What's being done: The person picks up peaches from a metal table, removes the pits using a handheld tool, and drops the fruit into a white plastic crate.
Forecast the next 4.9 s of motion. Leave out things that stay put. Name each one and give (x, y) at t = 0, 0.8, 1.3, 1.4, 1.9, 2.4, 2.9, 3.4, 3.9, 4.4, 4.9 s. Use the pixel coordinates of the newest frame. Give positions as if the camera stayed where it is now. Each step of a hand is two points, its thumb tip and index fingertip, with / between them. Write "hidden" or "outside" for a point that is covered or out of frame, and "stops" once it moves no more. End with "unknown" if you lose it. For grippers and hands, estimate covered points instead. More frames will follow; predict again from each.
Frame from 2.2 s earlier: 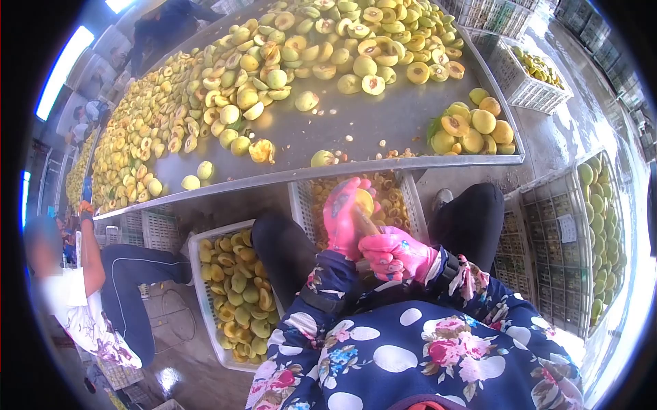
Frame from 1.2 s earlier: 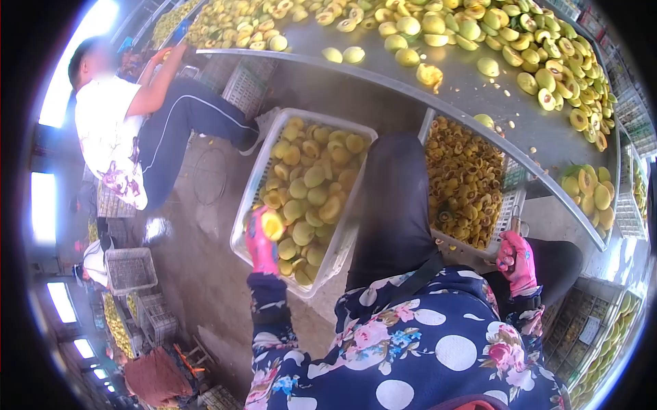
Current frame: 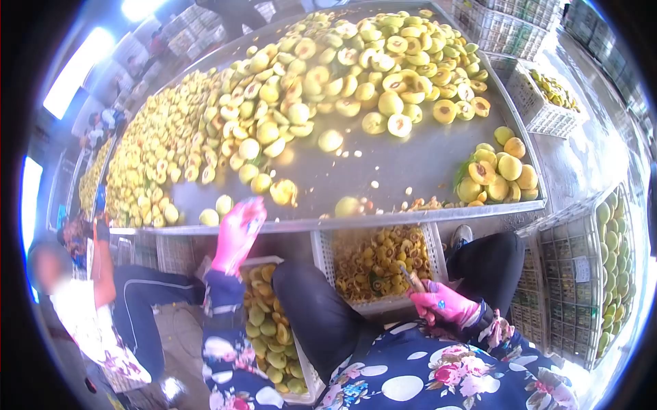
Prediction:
wooden-handled pitting tool: (415, 280) (429, 259) (427, 241) (424, 245) (423, 278) (413, 283) (405, 293) (398, 295) (395, 312) (394, 320) (400, 319)
yellow peach half: (330, 140) (363, 173) (407, 244) (407, 250) (390, 261) (395, 268) (392, 279) (386, 278) (385, 280) (389, 289) (361, 279)
left hand: (261, 218)/(259, 203) (350, 159)/(371, 156) (396, 231)/(414, 218) (397, 238)/(415, 223) (377, 244)/(394, 233) (381, 255)/(400, 242) (388, 267)/(396, 263) (389, 266)/(386, 265) (384, 267)/(383, 262) (391, 279)/(392, 274) (349, 268)/(355, 262)
right hand: (414, 296)/(417, 302) (430, 276)/(421, 272) (423, 264)/(416, 257) (422, 266)/(418, 259) (425, 297)/(423, 287) (415, 305)/(407, 297) (408, 313)/(412, 297) (405, 312)/(397, 293) (394, 329)/(407, 332) (397, 338)/(407, 339) (404, 338)/(408, 342)

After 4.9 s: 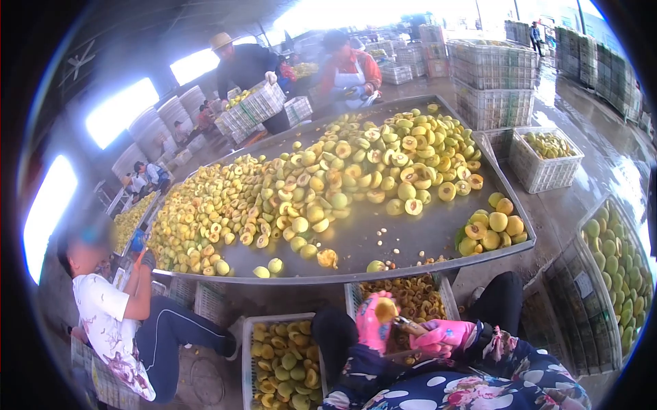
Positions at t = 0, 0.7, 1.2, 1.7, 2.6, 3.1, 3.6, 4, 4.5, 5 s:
wooden-handled pitting tool: (413, 327) (429, 321) hidden hidden (439, 248) (442, 246) (439, 255) (433, 259) (431, 279) (420, 290)
yellow-green peach half: hidden hidden hidden hidden (392, 235) (425, 261) (424, 264) (418, 273) (393, 278) (405, 282)
left hand: (376, 297)/(380, 295) (274, 305)/(268, 293) (353, 169)/(346, 160) (363, 191)/(359, 185) (379, 229)/(389, 222) (433, 272)/(420, 241) (408, 261)/(421, 256) (411, 268)/(415, 260) (377, 262)/(393, 259) (390, 268)/(402, 262)
right hand: (417, 341)/(420, 348) (436, 327)/(442, 326) (422, 312)/(426, 312) (417, 306)/(420, 308) (437, 259)/(430, 260) (437, 260)/(429, 252) (435, 261)/(432, 274) (429, 268)/(424, 277) (431, 290)/(429, 291) (423, 305)/(427, 297)

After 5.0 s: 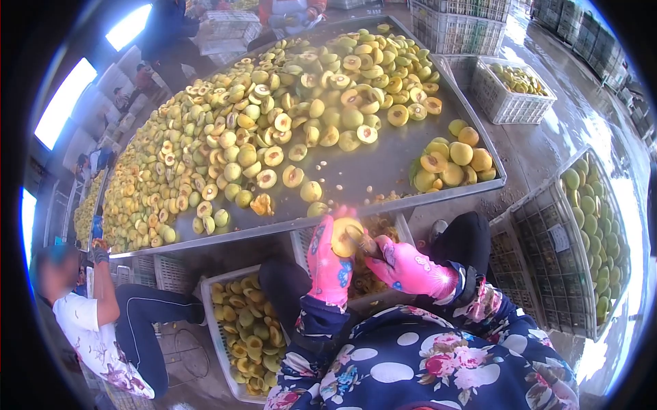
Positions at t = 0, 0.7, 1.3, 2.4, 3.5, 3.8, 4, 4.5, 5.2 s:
wooden-handled pitting tool: (366, 244) (360, 251) (350, 255) (338, 257) (340, 252) (340, 255) (341, 249) (344, 248) (338, 259)
yellow-green peach half: (346, 237) (351, 238) (336, 245) (327, 246) (329, 244) (331, 247) (330, 245) (327, 245) (327, 250)
left hand: (324, 221)/(341, 210) (349, 221)/(349, 221) (337, 231)/(335, 233) (329, 237)/(326, 236) (327, 233)/(324, 234) (329, 235)/(325, 235) (319, 232)/(327, 231) (305, 240)/(320, 231) (322, 242)/(322, 235)
right hand: (371, 264)/(376, 252) (370, 270)/(372, 266) (359, 271)/(361, 268) (346, 275)/(342, 270) (344, 271)/(345, 266) (345, 269)/(351, 273) (344, 266)/(352, 270) (347, 262)/(360, 266) (347, 274)/(350, 271)

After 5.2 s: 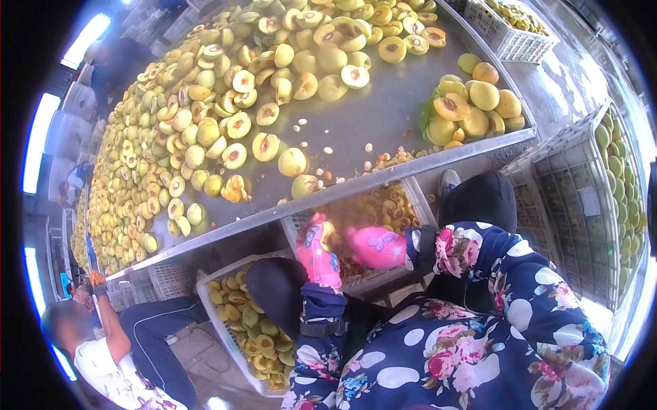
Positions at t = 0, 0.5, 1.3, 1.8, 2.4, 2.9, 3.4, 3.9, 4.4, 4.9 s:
wooden-handled pitting tool: (340, 241) (336, 245) (330, 246) (331, 241) (339, 236) (331, 242) (329, 246) (330, 257) (341, 276) (355, 224)
yellow-green peach half: (325, 235) (327, 237) (320, 237) (318, 233) (324, 233) (319, 233) (306, 243) (300, 258) (305, 286) (280, 279)
left hand: (317, 226)/(315, 217) (315, 227)/(314, 221) (307, 227)/(307, 221) (303, 227)/(303, 217) (313, 220)/(318, 215) (306, 226)/(310, 216) (306, 243)/(300, 224) (308, 258)/(289, 238) (323, 302)/(279, 261) (259, 280)/(260, 257)
right hand: (355, 259)/(357, 254) (349, 260)/(344, 252) (340, 265)/(337, 263) (342, 255)/(341, 246) (352, 242)/(351, 236) (339, 250)/(337, 249) (342, 253)/(339, 241) (341, 269)/(338, 259) (349, 293)/(347, 287) (356, 257)/(353, 258)

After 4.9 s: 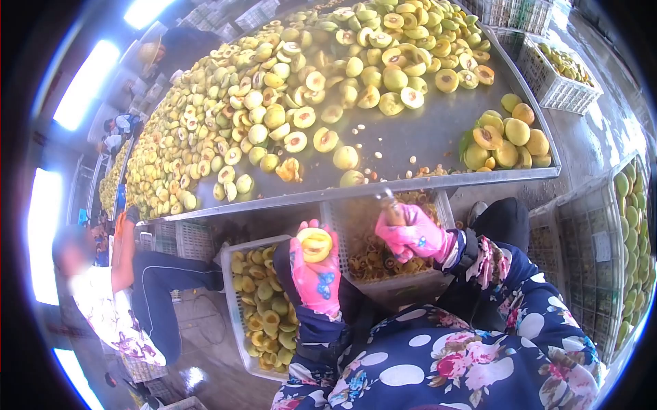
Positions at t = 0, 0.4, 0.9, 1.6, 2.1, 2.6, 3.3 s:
wooden-handled pitting tool: (391, 208) (389, 205) (401, 220) (383, 244) (370, 246) (374, 240) (376, 237)
yellow-green peach half: (314, 245) (368, 232) (351, 236) (363, 237) (357, 228) (359, 221) (369, 219)
left hand: (296, 241)/(302, 223) (380, 250)/(350, 205) (328, 227)/(347, 210) (356, 226)/(360, 211) (357, 219)/(357, 212) (364, 213)/(358, 209) (357, 207)/(363, 203)
right hand: (386, 234)/(383, 237) (389, 233)/(372, 221) (395, 241)/(391, 222) (386, 265)/(393, 252) (376, 265)/(379, 260) (373, 253)/(381, 252) (379, 251)/(389, 258)

